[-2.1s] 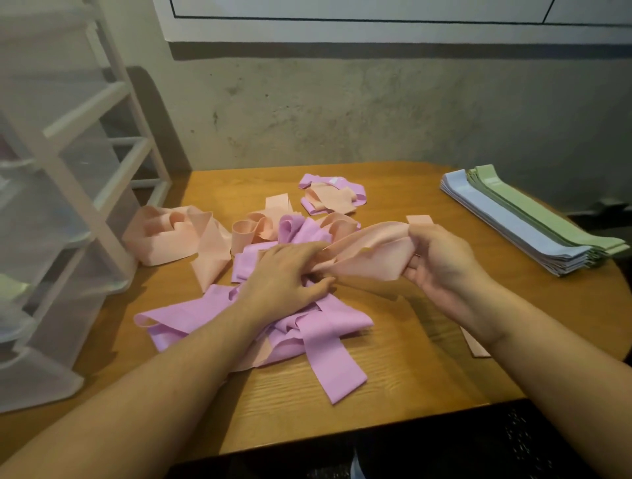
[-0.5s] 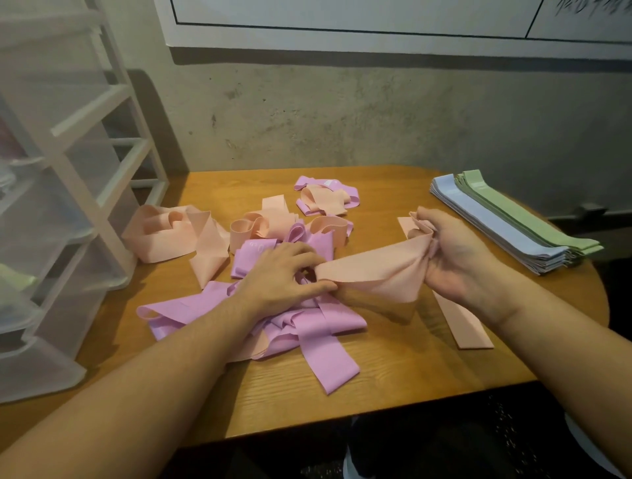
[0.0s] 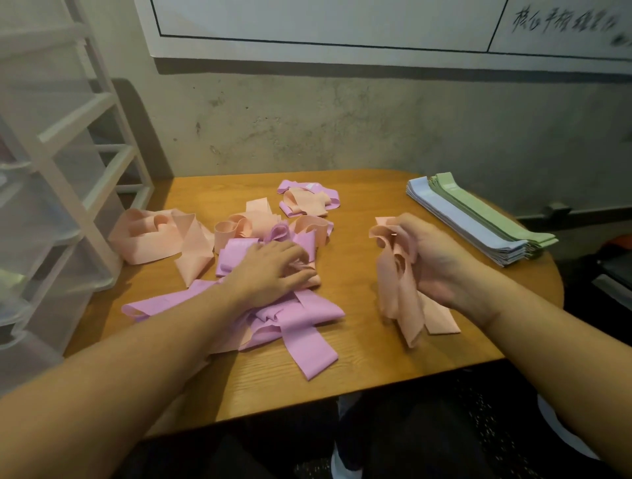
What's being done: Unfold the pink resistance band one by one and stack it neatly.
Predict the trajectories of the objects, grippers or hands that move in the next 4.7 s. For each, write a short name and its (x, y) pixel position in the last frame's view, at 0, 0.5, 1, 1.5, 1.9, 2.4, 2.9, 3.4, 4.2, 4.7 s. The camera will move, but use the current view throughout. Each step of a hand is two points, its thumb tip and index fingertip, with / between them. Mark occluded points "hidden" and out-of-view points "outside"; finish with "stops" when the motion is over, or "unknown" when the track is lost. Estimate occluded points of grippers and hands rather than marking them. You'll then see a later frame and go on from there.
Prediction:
pink resistance band: (398, 281) (411, 292) (444, 323) (446, 405) (459, 421) (423, 439) (453, 442) (471, 361) (448, 251) (422, 267)
left hand: (316, 272)/(306, 266) (405, 251)/(401, 226) (384, 227)/(381, 227) (381, 273)/(393, 265) (369, 296)/(395, 263) (393, 319)/(409, 313) (451, 315)/(428, 294) (442, 269)/(444, 241) (413, 184)/(412, 180) (394, 208)/(385, 201)
right hand: (382, 223)/(368, 234) (389, 229)/(372, 241) (439, 280)/(435, 273) (496, 296)/(501, 296) (423, 348)/(443, 278) (442, 326)/(443, 297) (451, 289)/(447, 284) (470, 273)/(444, 267) (456, 287)/(464, 262) (439, 304)/(434, 300)

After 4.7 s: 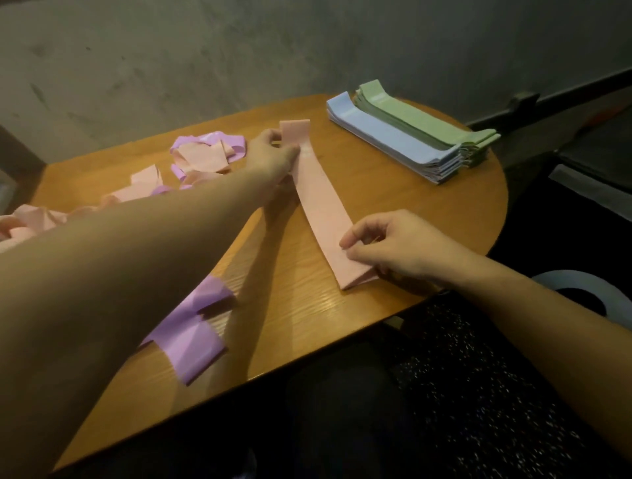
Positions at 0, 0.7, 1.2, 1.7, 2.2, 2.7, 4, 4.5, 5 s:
pink resistance band: (324, 209) (329, 215) (331, 218) (334, 236) stops
pink resistance band: (202, 179) (202, 179) (202, 179) (202, 179) (202, 179) (205, 195) (232, 253) (236, 267) (212, 264)
left hand: (295, 141)/(287, 134) (296, 145)/(291, 132) (296, 146)/(294, 130) (214, 172)/(219, 161) (178, 237)/(177, 199) (145, 225)/(168, 190) (161, 232)/(181, 225) (186, 225)/(189, 183) (160, 224)/(165, 190)
right hand: (347, 251)/(340, 247) (360, 279)/(353, 274) (359, 263)/(357, 256) (295, 208)/(286, 201) (211, 186)/(192, 176) (193, 181)/(209, 195) (211, 226)/(233, 239) (186, 203)/(202, 234) (210, 187)/(203, 232)

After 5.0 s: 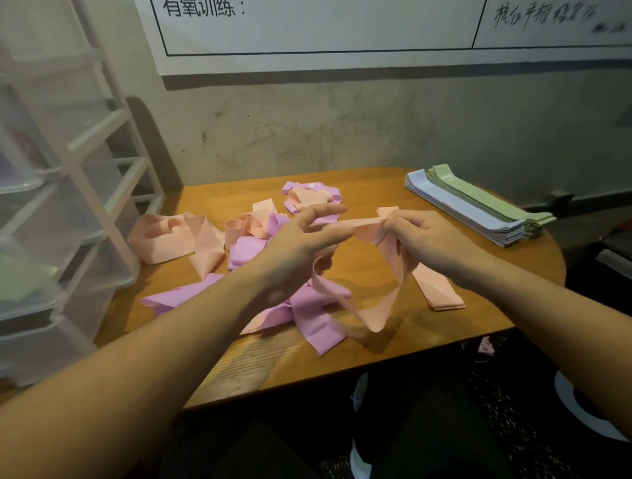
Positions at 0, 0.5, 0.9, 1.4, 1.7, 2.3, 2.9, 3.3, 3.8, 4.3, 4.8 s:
pink resistance band: (365, 267) (374, 260) (384, 264) (428, 270) (425, 268) (432, 279) (435, 259) (442, 247) (426, 246) (429, 258) (429, 254)
left hand: (352, 232)/(350, 213) (359, 196)/(343, 181) (388, 196)/(368, 168) (429, 205)/(423, 206) (440, 229)/(438, 189) (438, 220)/(444, 199) (409, 176)/(407, 166) (406, 175)/(400, 167) (391, 194)/(386, 186) (390, 204)/(392, 200) (388, 203)/(393, 203)
right hand: (381, 216)/(372, 242) (386, 217)/(376, 213) (422, 187)/(411, 182) (442, 177)/(423, 174) (445, 166)/(423, 169) (438, 183)/(419, 182) (439, 282)/(433, 285) (448, 279)/(439, 265) (443, 268)/(441, 243) (450, 296)/(443, 286) (456, 299)/(448, 297)

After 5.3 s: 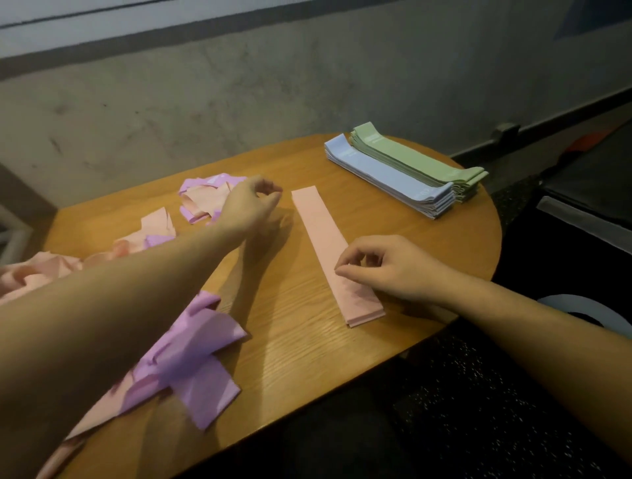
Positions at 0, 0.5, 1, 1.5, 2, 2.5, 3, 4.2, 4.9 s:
pink resistance band: (205, 201) (205, 201) (201, 199) (195, 207) (177, 193) (194, 214) (202, 228) (200, 224) (244, 184)
left hand: (277, 189)/(279, 187) (196, 257)/(201, 252) (188, 256)/(195, 250) (185, 253)/(166, 212) (186, 251)/(177, 204) (179, 163)/(106, 83) (149, 149)/(173, 143) (195, 183)/(205, 158) (200, 110)/(211, 107)
right hand: (340, 271)/(337, 271) (247, 225)/(240, 219) (205, 198)/(205, 188) (203, 218)/(200, 218) (175, 178)/(177, 188) (157, 139)/(157, 143) (210, 142)/(202, 129) (187, 137)/(168, 123) (261, 222)/(250, 218)

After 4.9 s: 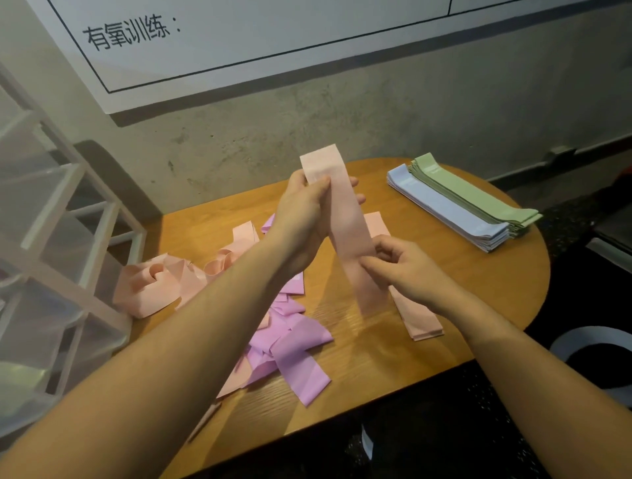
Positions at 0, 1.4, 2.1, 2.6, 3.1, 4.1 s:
pink resistance band: (348, 229) (397, 265) (382, 258) stops
pink resistance band: (233, 250) (233, 250) (233, 250) (233, 250) (233, 250) (236, 276)
left hand: (325, 177)/(330, 172) (370, 219)/(366, 203) (361, 235)/(363, 231) (288, 272)/(294, 267) (217, 297)/(220, 286) (235, 302)/(206, 267)
right hand: (359, 259)/(351, 255) (411, 301)/(407, 284) (417, 293)/(410, 281) (380, 277)/(373, 260) (270, 270)/(259, 261) (224, 277)/(222, 280)

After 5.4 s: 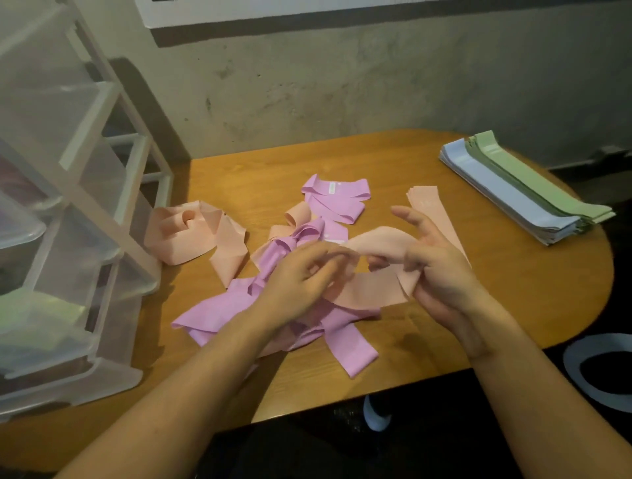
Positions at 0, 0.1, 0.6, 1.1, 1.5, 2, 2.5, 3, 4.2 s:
pink resistance band: (375, 267) (379, 271) (390, 280) (367, 276) (352, 260) (372, 248) (384, 244) (393, 252) (439, 233)
left hand: (339, 255)/(356, 255) (345, 249)/(360, 254) (371, 259)/(372, 258) (386, 205)/(392, 243) (375, 214)/(388, 208) (400, 226)/(373, 193) (400, 218)/(394, 206) (410, 205)/(411, 186) (442, 157)/(431, 146)
right hand: (389, 260)/(385, 212) (402, 259)/(394, 218) (418, 254)/(406, 230) (391, 240)/(382, 226) (385, 233)/(389, 205) (419, 191)/(408, 189) (429, 171)/(421, 175) (428, 189)/(419, 166) (475, 274)/(480, 241)

